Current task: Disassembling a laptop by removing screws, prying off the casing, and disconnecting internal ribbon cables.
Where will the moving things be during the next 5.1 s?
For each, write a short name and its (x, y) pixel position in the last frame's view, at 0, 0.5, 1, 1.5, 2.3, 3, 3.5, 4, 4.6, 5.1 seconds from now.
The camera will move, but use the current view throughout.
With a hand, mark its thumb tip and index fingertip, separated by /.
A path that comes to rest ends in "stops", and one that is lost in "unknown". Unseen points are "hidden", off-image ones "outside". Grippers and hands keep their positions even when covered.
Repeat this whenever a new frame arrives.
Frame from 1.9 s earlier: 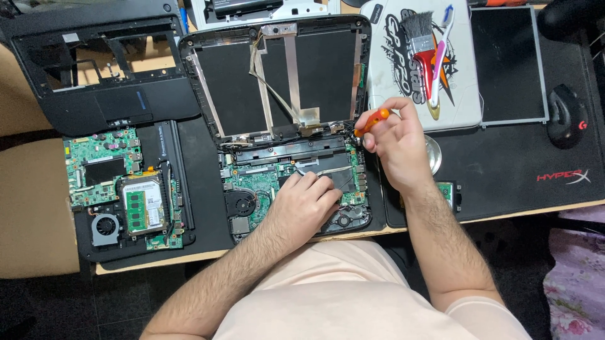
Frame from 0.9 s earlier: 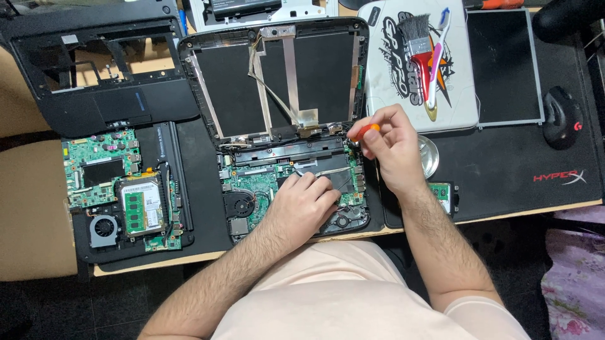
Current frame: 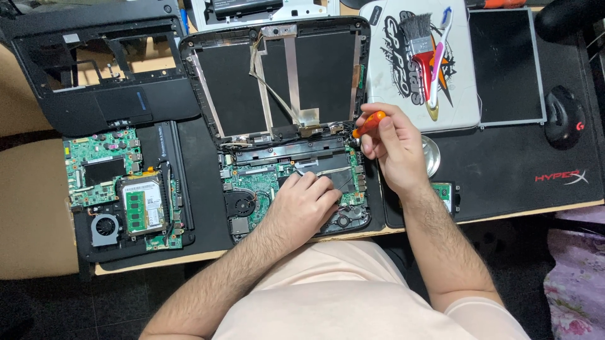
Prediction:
orange-handled screwdriver: (369, 125) (370, 122) (440, 139) (466, 143) (427, 207) (395, 189) (388, 225) (380, 236) (380, 241) (383, 243)
small L-shaped green circuit board: (358, 178) (358, 178) (354, 176) (350, 178) (379, 214) (332, 235) (332, 237) (329, 237) (330, 238) (330, 243)
left hand: (335, 203)/(335, 194) (336, 204)/(335, 194) (339, 204)/(335, 196) (334, 204)/(335, 194) (321, 207)/(332, 202) (316, 217)/(318, 214) (316, 217)/(314, 222) (314, 220)/(314, 219) (313, 220)/(314, 219) (314, 225)/(314, 226)
right hand: (387, 117)/(368, 109) (384, 118)/(371, 108) (462, 137)/(453, 122) (453, 143)/(449, 143) (363, 210)/(402, 213) (378, 203)/(365, 197) (340, 225)/(353, 220) (335, 226)/(347, 229) (338, 234)/(343, 236) (340, 244)/(342, 243)

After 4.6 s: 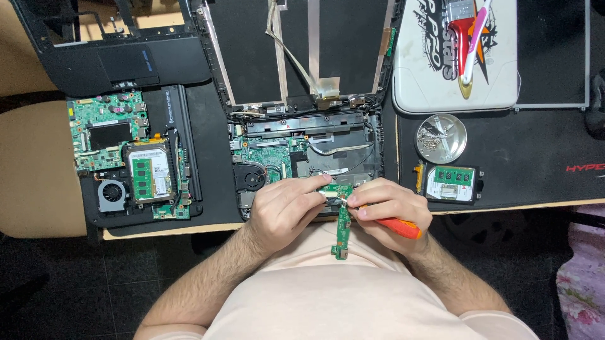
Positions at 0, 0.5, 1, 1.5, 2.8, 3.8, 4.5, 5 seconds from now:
orange-handled screwdriver: (397, 226) (400, 228) (426, 195) (381, 216) (528, 185) (501, 173) (521, 181) (535, 201)
small L-shaped green circuit board: (343, 219) (343, 224) (339, 215) (343, 211) (509, 186) (487, 169) (498, 174) (505, 165)
short white ribbon cable: (327, 195) (328, 200) (321, 190) (314, 185) (419, 204) (428, 210) (435, 211) (491, 190)
left hand: (327, 199)/(328, 198) (327, 205)/(327, 206) (316, 193)/(318, 193) (312, 185)/(310, 185) (419, 207)/(411, 206) (427, 210)/(424, 208) (431, 211)/(427, 209) (477, 199)/(498, 162)
right hand: (351, 216)/(357, 219) (353, 226)/(356, 226) (405, 187)/(387, 199) (339, 199)/(333, 202) (506, 189)/(514, 176) (486, 178)/(501, 165) (503, 180)/(516, 170) (506, 194)/(511, 191)

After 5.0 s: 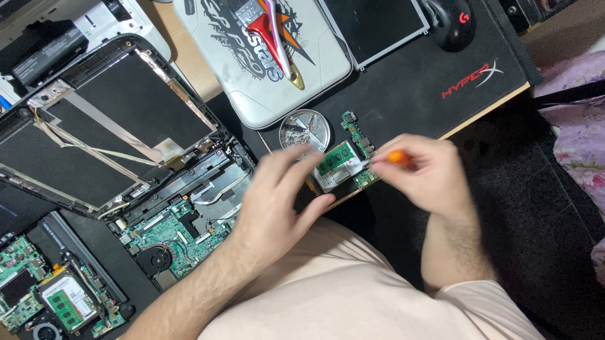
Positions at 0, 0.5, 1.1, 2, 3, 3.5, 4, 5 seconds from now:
orange-handled screwdriver: (398, 159) (411, 155) (340, 144) (330, 170) (376, 145) (378, 150) (389, 140) (398, 153)
small L-shaped green circuit board: (362, 145) (362, 145) (362, 145) (343, 122) (370, 128) (368, 128) (367, 119) (366, 116)
short white ribbon cable: (358, 166) (380, 150) hidden hidden hidden hidden (379, 126) (379, 126)
round metal tin of screws: (304, 132) (304, 132) (304, 132) (274, 147) stops
hard drive with green RAM stick on top: (337, 167) (337, 167) (337, 167) (327, 166) (350, 145) (342, 143) (346, 131) (329, 121)
left hand: (329, 194)/(324, 155) (278, 230)/(272, 211) (201, 274)/(185, 285) (271, 184)/(272, 178) (153, 286)/(155, 299) (296, 216)/(284, 219) (335, 154)/(339, 139) (309, 224)/(302, 235)
right hand: (373, 163)/(374, 160) (384, 162)/(393, 156) (318, 158)/(334, 138) (319, 189)/(314, 160) (343, 175)/(382, 142) (348, 173)/(373, 145) (365, 159)/(382, 139) (365, 148)/(391, 156)

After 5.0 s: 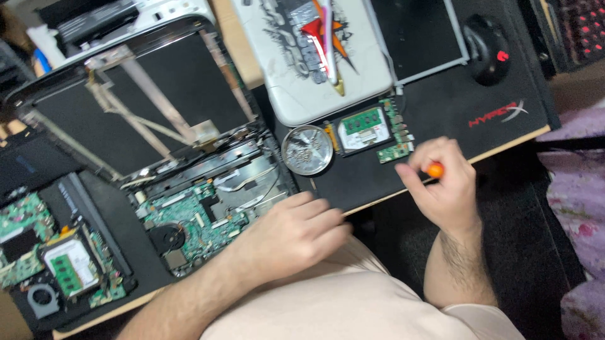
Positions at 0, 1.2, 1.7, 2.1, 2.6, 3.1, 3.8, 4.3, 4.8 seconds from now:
orange-handled screwdriver: (434, 171) (263, 189) (206, 172) (179, 178) (149, 216) (160, 234) (164, 240) (169, 238) (150, 212)
left hand: (346, 225)/(336, 235) (140, 253)/(140, 240) (146, 251)/(135, 237) (144, 247)/(131, 226) (142, 233)/(135, 226) (148, 233)/(125, 217) (130, 231)/(125, 214) stops
right hand: (401, 161)/(426, 173) (251, 199)/(252, 188) (193, 179)/(195, 179) (169, 187)/(170, 180) (137, 223)/(128, 223) (146, 224)/(140, 228) (144, 226)/(148, 226) (147, 226)/(154, 225) (140, 216)/(129, 210)

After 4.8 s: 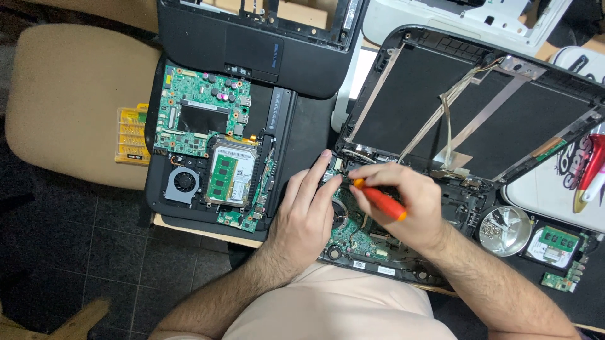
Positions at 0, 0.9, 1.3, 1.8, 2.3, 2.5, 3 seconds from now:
orange-handled screwdriver: (380, 199) (374, 179) (382, 184) (369, 196) (390, 185) (392, 185) (429, 187)
left hand: (324, 193)/(339, 175) (325, 193)/(338, 172) (324, 193)/(337, 178) (324, 193)/(337, 180) (334, 186)/(339, 169) (340, 185)/(343, 162) (315, 166)/(329, 145)
right hand: (354, 189)/(365, 183) (352, 169)/(364, 163) (352, 178)/(368, 171) (346, 185)/(356, 183) (363, 176)/(381, 172) (364, 176)/(383, 172) (389, 181)/(422, 172)

